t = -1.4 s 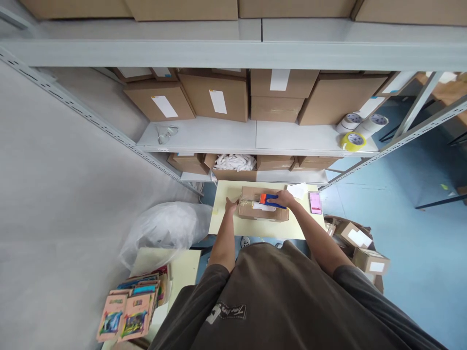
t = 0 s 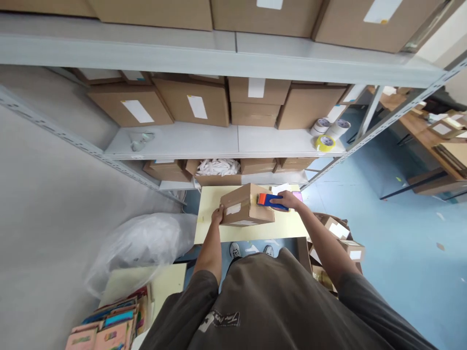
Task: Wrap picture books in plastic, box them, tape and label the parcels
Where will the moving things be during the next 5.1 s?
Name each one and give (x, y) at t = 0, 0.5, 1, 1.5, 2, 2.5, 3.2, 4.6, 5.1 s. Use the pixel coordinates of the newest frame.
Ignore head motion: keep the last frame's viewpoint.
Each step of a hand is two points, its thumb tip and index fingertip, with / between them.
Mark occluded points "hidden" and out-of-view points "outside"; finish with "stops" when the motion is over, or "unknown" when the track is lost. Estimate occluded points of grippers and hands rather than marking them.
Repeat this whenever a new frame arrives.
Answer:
brown cardboard parcel: (246, 205) (234, 208) (275, 209) (264, 204) (242, 206) (260, 208) (257, 205) (255, 201) (254, 201)
orange and blue tape dispenser: (271, 201) (237, 200) (279, 201) (301, 203) (240, 200) (257, 204) (296, 206) (280, 201) (288, 212)
left hand: (223, 205)/(223, 211) (223, 196)/(222, 196) (262, 196)/(260, 198) (250, 193)/(251, 195) (221, 196)/(223, 197) (240, 201)/(240, 203) (236, 200)/(238, 204) (242, 194)/(241, 196) (242, 194)/(239, 196)
right hand: (269, 200)/(280, 203) (232, 202)/(243, 201) (279, 201)/(287, 202) (301, 204)/(310, 207) (238, 201)/(247, 201) (254, 206)/(261, 203) (294, 205)/(303, 208) (279, 203)/(285, 199) (285, 218)/(285, 216)

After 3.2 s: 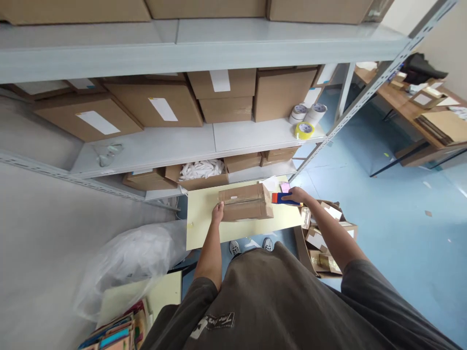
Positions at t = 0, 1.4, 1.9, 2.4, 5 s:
orange and blue tape dispenser: (283, 198) (267, 196) (278, 205) stops
left hand: (222, 201)/(225, 205) (227, 195)/(226, 197) (226, 195)/(225, 197) (227, 194)/(226, 196) (262, 179)/(264, 180)
right hand: (280, 199)/(289, 200) (264, 199)/(271, 193) (274, 212)/(275, 209) (251, 198)/(250, 197) (277, 182)/(276, 181)

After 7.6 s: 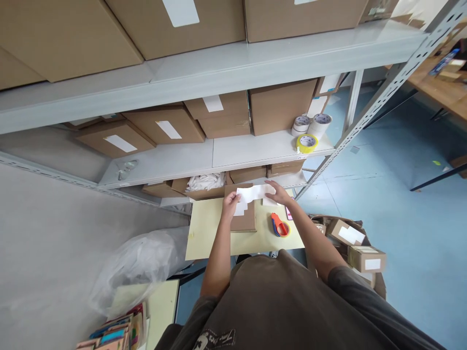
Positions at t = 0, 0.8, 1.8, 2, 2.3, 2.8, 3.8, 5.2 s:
folded strip of white labels: (260, 192) (263, 206) (269, 197) (268, 199) (272, 197) stops
white shipping label: (245, 194) (252, 208) (235, 205) (238, 206) (241, 198) (246, 198) (247, 203) (250, 211)
left hand: (241, 194)/(241, 195) (255, 201)/(255, 199) (235, 204)/(231, 204) (238, 203)/(233, 204) (239, 197)/(238, 197) (244, 197)/(241, 194) (249, 202)/(250, 201) (247, 208)/(244, 208)
right hand: (266, 195)/(263, 184) (255, 199)/(256, 200) (268, 194)/(263, 187) (264, 197)/(260, 194) (256, 209)/(255, 210) (257, 207)/(257, 210) (254, 201)/(251, 201) (261, 201)/(259, 198)

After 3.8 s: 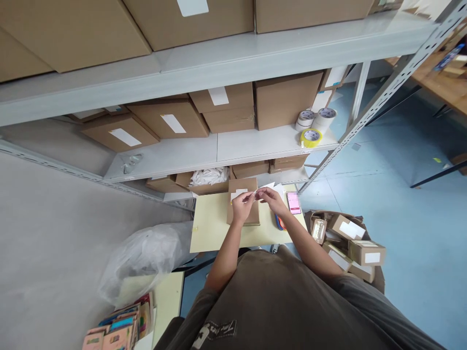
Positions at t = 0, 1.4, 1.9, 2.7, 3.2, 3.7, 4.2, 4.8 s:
white shipping label: (252, 194) (255, 202) (248, 192) (257, 205) (219, 192) (190, 207) (179, 214) (240, 203)
label backing paper: hidden hidden hidden hidden (265, 193) (216, 189) (211, 186) hidden
left hand: (255, 194)/(255, 193) (252, 200)/(248, 200) (244, 194)/(242, 195) (261, 205)/(262, 203) (207, 193)/(210, 195) (182, 208)/(188, 209) (177, 213)/(183, 212) (237, 208)/(238, 212)
right hand: (259, 193)/(256, 193) (266, 193)/(264, 191) (260, 206)/(261, 207) (259, 205)/(259, 208) (266, 197)/(267, 201) (215, 188)/(221, 187) (207, 188)/(211, 190) (243, 206)/(247, 210)

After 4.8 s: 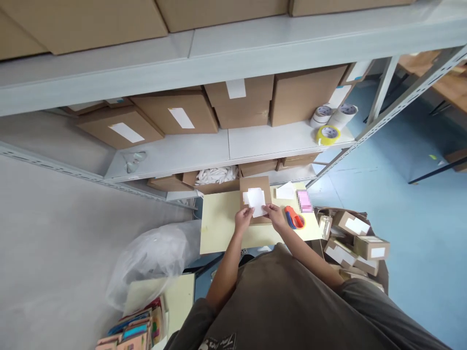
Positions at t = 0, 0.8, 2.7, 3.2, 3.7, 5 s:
brown cardboard parcel: (255, 197) (255, 200) (276, 197) (379, 252) (373, 273) (341, 259)
white shipping label: (256, 202) (264, 209) hidden hidden hidden hidden
left hand: (254, 208)/(253, 211) (263, 213)/(259, 215) (262, 219)/(260, 201) (369, 265)/(365, 240) (386, 267)/(377, 247) (262, 206)/(260, 195)
right hand: (262, 206)/(264, 209) (270, 214)/(271, 208) (284, 229)/(291, 218) (393, 294)/(399, 284) (437, 301)/(440, 294) (291, 209)/(291, 198)

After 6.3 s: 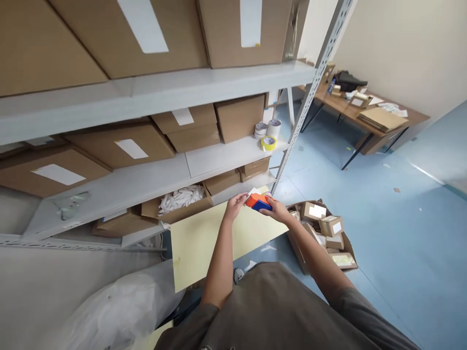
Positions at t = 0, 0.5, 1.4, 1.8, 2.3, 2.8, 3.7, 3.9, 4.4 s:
orange and blue tape dispenser: (259, 203) (242, 206) (233, 213) (239, 205) (248, 186) (240, 156) (237, 153) stops
left hand: (246, 196)/(248, 194) (226, 203)/(230, 203) (205, 208)/(219, 210) (222, 203)/(225, 203) (228, 184)/(230, 185) (220, 176)/(205, 171) (198, 206)/(192, 201) (189, 224)/(184, 217) (159, 283)/(148, 280)
right hand: (259, 210)/(262, 205) (244, 215)/(250, 208) (235, 220)/(240, 215) (242, 213)/(245, 208) (250, 191)/(253, 189) (242, 162)/(240, 157) (223, 178)/(220, 172) (216, 199)/(213, 193) (176, 239)/(169, 234)

